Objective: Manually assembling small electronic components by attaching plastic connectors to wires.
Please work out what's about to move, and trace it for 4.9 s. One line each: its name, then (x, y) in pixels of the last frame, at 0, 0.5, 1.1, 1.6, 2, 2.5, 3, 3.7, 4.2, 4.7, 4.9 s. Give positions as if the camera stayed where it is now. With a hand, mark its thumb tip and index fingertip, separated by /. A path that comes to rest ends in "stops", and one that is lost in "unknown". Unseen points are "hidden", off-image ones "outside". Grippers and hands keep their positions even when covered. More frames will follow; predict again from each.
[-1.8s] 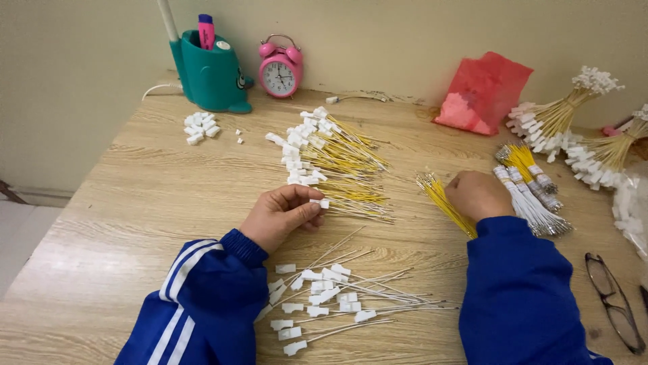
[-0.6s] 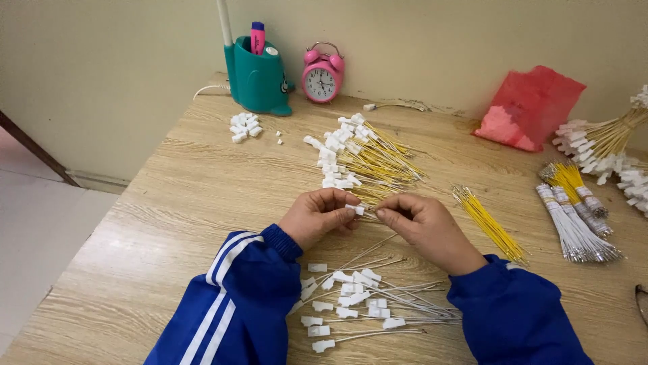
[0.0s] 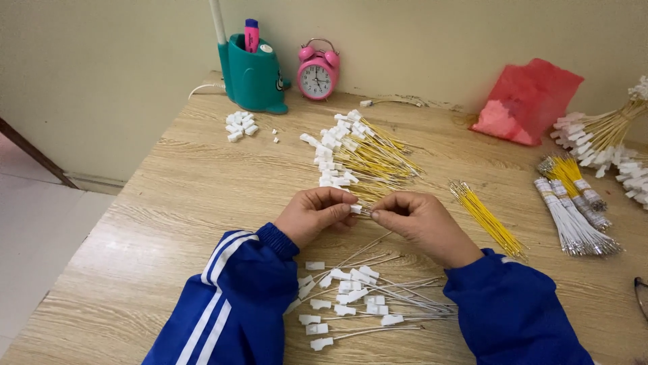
white connector with white wire: hidden hidden hidden hidden hidden hidden (355, 292) (352, 213) (345, 194) (325, 170) (329, 172)
yellow wire with metal terminals: (373, 212) (392, 213) (372, 211) (369, 210) (368, 207) hidden hidden hidden hidden hidden hidden
left hand: (350, 208)/(355, 200) (349, 208)/(354, 201) (351, 208)/(356, 201) (351, 207)/(355, 199) (352, 205)/(354, 197) (343, 193)/(346, 181) (357, 211)/(362, 204) (346, 195)/(358, 204) (337, 188)/(340, 178) (316, 171)/(316, 158) (325, 176)/(326, 164)
right hand: (375, 215)/(370, 210) (374, 215)/(376, 212) (377, 211)/(373, 210) (368, 209)/(368, 211) (370, 206)/(367, 202) (372, 289)/(385, 280) (368, 296)/(380, 283) (388, 238)/(395, 237) (370, 227)/(376, 214) (364, 241)/(395, 178) (359, 245)/(385, 178)

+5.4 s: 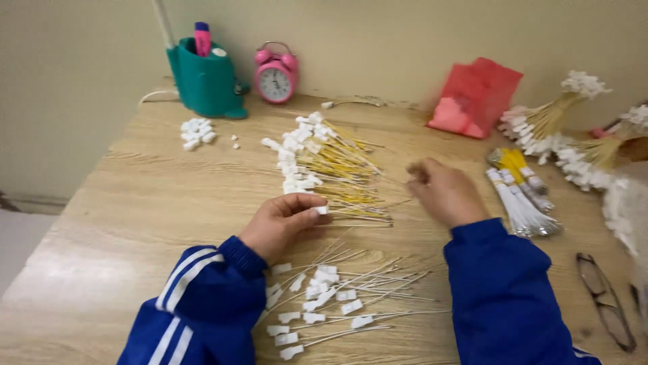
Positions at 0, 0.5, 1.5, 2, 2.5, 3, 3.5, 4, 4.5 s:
white connector with white wire: (321, 210) (317, 202) (306, 187) (313, 196) stops
yellow wire with metal terminals: hidden hidden hidden hidden (415, 153) (345, 197) (346, 197) (348, 198) (333, 197)
left hand: (321, 214)/(325, 202) (316, 207)/(319, 193) (302, 191)/(302, 178) (311, 197)/(313, 185) stops
right hand: (411, 185)/(413, 171) (437, 190)/(440, 192) (365, 214)/(366, 207) (367, 208)/(371, 204) (417, 158)/(415, 150) (331, 199)/(327, 192) (330, 196)/(327, 190) (336, 197)/(335, 193) (336, 195)/(332, 195)

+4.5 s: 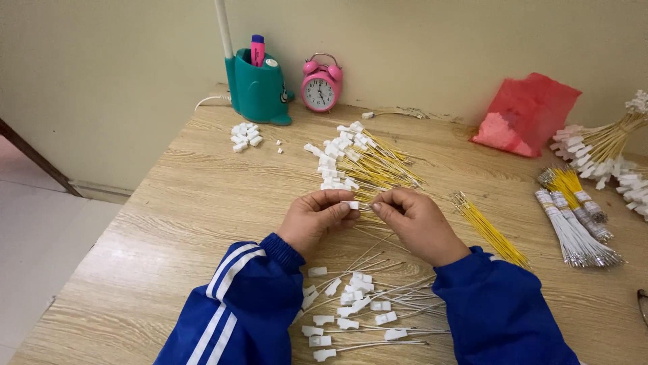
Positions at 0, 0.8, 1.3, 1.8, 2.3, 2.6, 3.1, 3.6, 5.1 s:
white connector with white wire: (318, 271) (318, 271) (318, 271) (318, 271) (318, 271) (318, 271) (318, 271) (318, 271) (350, 207)
left hand: (350, 207)/(352, 195) (351, 210)/(354, 198) (350, 208)/(353, 197) (352, 210)/(355, 199) (349, 208)/(354, 196) (351, 209)/(355, 199) (348, 206)/(350, 194) (339, 194)/(343, 182) (347, 210)/(351, 200)
right hand: (376, 205)/(371, 205) (373, 210)/(372, 208) (377, 209)/(372, 207) (371, 211)/(370, 208) (377, 210)/(374, 209) (374, 208)/(371, 207) (366, 209)/(367, 204) (336, 270)/(351, 270) (469, 211)/(476, 218)

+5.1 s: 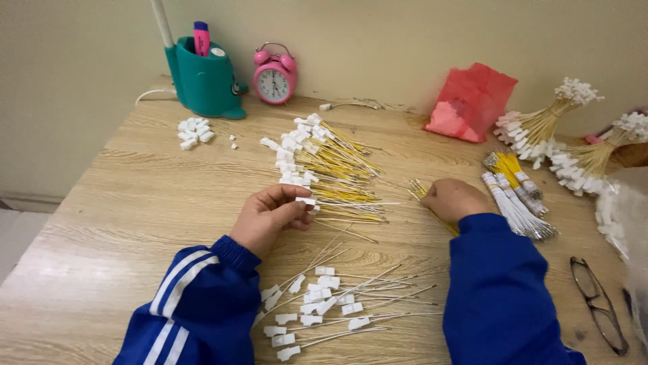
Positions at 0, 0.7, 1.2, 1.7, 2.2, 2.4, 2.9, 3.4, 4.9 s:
white connector with white wire: (307, 202) (309, 206) (308, 205) (314, 206) (314, 206) (313, 207) (314, 206) (314, 207) (317, 212)
yellow wire with metal terminals: hidden (348, 196) (336, 200) (346, 208) (344, 207) (344, 208) (343, 207) (342, 208) (330, 211)
left hand: (305, 205)/(308, 194) (308, 208)/(313, 196) (311, 208)/(313, 192) (310, 204)/(318, 198) (308, 202)/(317, 200) stops
right hand: (424, 198)/(431, 204) (351, 202)/(344, 196) (343, 203)/(334, 199) (331, 208)/(332, 207) (331, 206)/(334, 208) (332, 207)/(335, 209) (333, 205)/(330, 207) (334, 207)/(331, 209) (332, 209)/(336, 211)

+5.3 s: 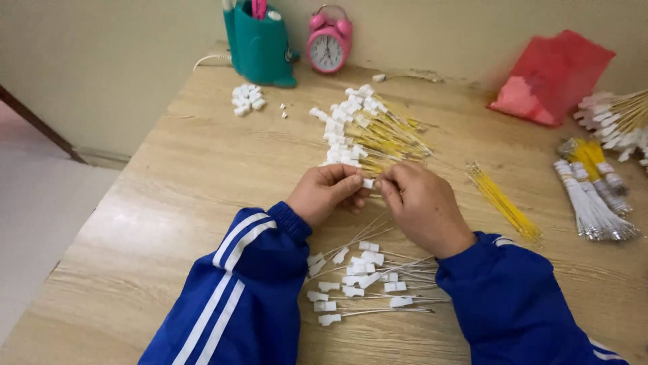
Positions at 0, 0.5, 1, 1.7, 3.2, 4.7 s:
white connector with white wire: (341, 255) (341, 255) (339, 249) (359, 183) (362, 185) (365, 188)
left hand: (360, 179)/(365, 177) (348, 172)/(350, 161) (350, 174)/(352, 160) (355, 171)/(356, 175) (357, 185)/(363, 176) (361, 188)/(365, 179)
right hand: (379, 183)/(385, 185) (340, 244)/(347, 239) (350, 243)/(355, 242) (388, 197)/(400, 197) (392, 181)/(384, 181) (381, 192)/(380, 190)

